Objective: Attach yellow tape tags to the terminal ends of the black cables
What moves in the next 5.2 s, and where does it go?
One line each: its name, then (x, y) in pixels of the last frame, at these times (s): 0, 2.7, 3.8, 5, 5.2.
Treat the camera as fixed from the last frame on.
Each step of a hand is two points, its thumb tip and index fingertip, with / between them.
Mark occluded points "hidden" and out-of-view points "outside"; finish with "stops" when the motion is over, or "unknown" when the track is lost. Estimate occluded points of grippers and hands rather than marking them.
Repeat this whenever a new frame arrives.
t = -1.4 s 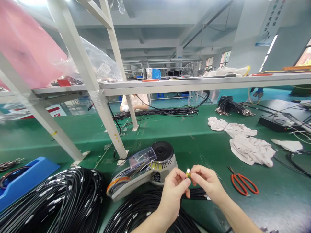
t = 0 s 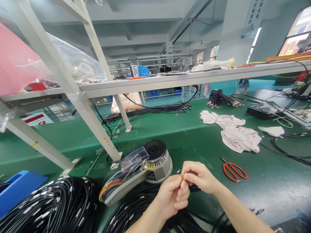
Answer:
yellow tape tag: hidden (188, 166) (185, 162) (176, 154) (182, 160)
left hand: (182, 175)/(182, 187) (177, 171)/(175, 174) (177, 180)/(175, 184) (177, 167)/(180, 167) (173, 165)/(174, 166)
right hand: (183, 174)/(184, 181) (188, 165)/(191, 177) (179, 166)/(182, 169) (177, 167)/(176, 153) (180, 162)/(181, 170)

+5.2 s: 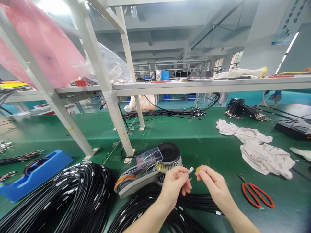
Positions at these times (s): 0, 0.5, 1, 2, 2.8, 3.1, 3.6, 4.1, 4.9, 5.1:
black cable with metal terminal: (190, 171) (191, 173) (193, 173) (191, 176) (190, 170) (192, 173) (194, 174) (197, 188) hidden hidden
yellow tape tag: (199, 170) (191, 175) (192, 175) (191, 178) (190, 173) (192, 174) (194, 176) (198, 186) hidden hidden
left hand: (189, 173)/(189, 173) (189, 177)/(193, 178) (190, 178)/(194, 179) (188, 173)/(187, 183) (191, 176)/(187, 176) (193, 176)/(190, 180) (195, 177)/(193, 185) (199, 185)/(198, 196) (206, 219)/(207, 209) (203, 222)/(201, 216)
right hand: (198, 171)/(198, 179) (192, 175)/(194, 187) (194, 176)/(196, 188) (192, 179)/(193, 190) (193, 174)/(192, 178) (193, 173)/(192, 177) (195, 176)/(195, 180) (197, 184)/(199, 189) (214, 167)/(209, 169) (214, 167)/(210, 169)

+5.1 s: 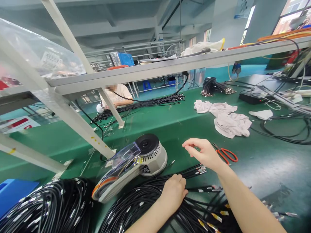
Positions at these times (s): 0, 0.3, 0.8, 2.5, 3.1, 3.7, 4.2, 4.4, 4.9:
black cable with metal terminal: hidden (186, 173) (185, 157) (158, 164) (169, 159) stops
yellow tape tag: hidden hidden hidden (151, 150) (169, 162) stops
left hand: (186, 192)/(184, 188) (180, 176)/(182, 178) (176, 171)/(176, 174) (156, 169)/(159, 164) (169, 162)/(168, 163) (169, 164)/(169, 165) (168, 163)/(169, 164) (168, 164)/(169, 165) (170, 166)/(169, 166)
right hand: (186, 146)/(183, 149) (190, 143)/(187, 144) (192, 142)/(191, 145) (149, 151)/(153, 159) (169, 160)/(177, 173) (170, 162)/(177, 172) stops

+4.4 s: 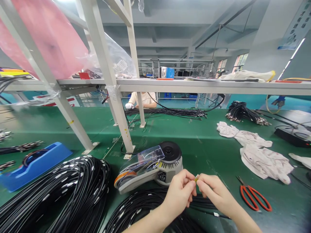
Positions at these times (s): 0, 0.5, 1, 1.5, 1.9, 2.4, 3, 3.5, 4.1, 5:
black cable with metal terminal: (197, 177) (197, 177) (187, 170) (193, 173) (194, 178) (196, 180) (200, 187) hidden hidden hidden
yellow tape tag: (196, 179) (196, 181) (191, 176) (193, 177) (194, 176) (197, 178) (201, 186) hidden hidden hidden
black cable with metal terminal: hidden hidden hidden hidden hidden hidden hidden (221, 215) (223, 189) (200, 191)
left hand: (195, 181)/(195, 183) (197, 184)/(195, 183) (185, 168)/(185, 177) (199, 182)/(190, 178) (196, 179)/(193, 184) (196, 179)/(196, 189) (200, 185)/(201, 200) (215, 222)/(218, 218) (215, 192)/(214, 197) (198, 221)/(191, 213)
right hand: (197, 180)/(202, 195) (197, 181)/(202, 196) (197, 173)/(197, 182) (197, 176)/(197, 181) (196, 174)/(195, 179) (197, 176)/(197, 182) (202, 181)/(200, 188) (228, 174)/(225, 178) (231, 177)/(229, 182) (202, 181)/(206, 192)

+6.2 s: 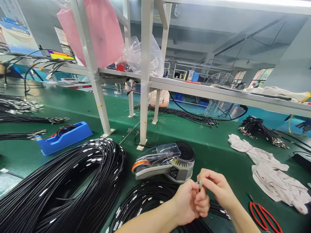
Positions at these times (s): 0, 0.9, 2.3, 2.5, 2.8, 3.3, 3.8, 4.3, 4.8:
black cable with metal terminal: (200, 184) (196, 182) (189, 170) (189, 170) (200, 184) (225, 227) (210, 193) (209, 188) (218, 192)
yellow tape tag: hidden hidden hidden hidden hidden (173, 161) (203, 166) (208, 191) (217, 182)
left hand: (199, 186)/(196, 199) (195, 185)/(191, 193) (189, 169)/(188, 179) (189, 169)/(188, 179) (200, 183)/(199, 192) (216, 220)/(220, 223) (209, 196)/(207, 202) (211, 192)/(208, 193) (220, 195)/(216, 197)
right hand: (201, 178)/(204, 187) (197, 175)/(199, 184) (188, 171)/(187, 172) (187, 173)/(187, 172) (184, 172)/(184, 172) (175, 160)/(173, 164) (201, 168)/(203, 179) (210, 191)/(215, 208) (219, 193)/(215, 190)

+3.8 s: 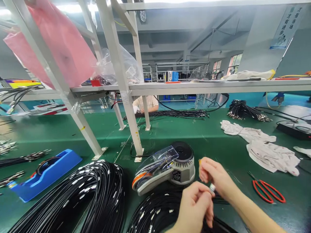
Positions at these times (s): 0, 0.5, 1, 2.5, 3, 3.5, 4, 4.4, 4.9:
black cable with metal terminal: (212, 188) (211, 181) (220, 184) (205, 178) (207, 179) (206, 179) (202, 175) stops
yellow tape tag: (200, 162) (210, 186) (217, 173) (203, 171) (204, 174) (204, 174) (205, 178) stops
left hand: (212, 191)/(212, 197) (213, 186)/(211, 187) (222, 186)/(219, 188) (206, 179)/(202, 183) (207, 181)/(204, 184) (206, 180)/(202, 183) (204, 177)/(201, 180) (206, 179)/(203, 182) (205, 179)/(203, 182)
right hand: (199, 164)/(203, 175) (212, 185)/(220, 200) (221, 183)/(217, 182) (204, 179)/(202, 178) (205, 185)/(204, 181) (204, 182)/(202, 181) (207, 178)/(211, 188) (204, 180)/(209, 191) (205, 179)/(209, 191)

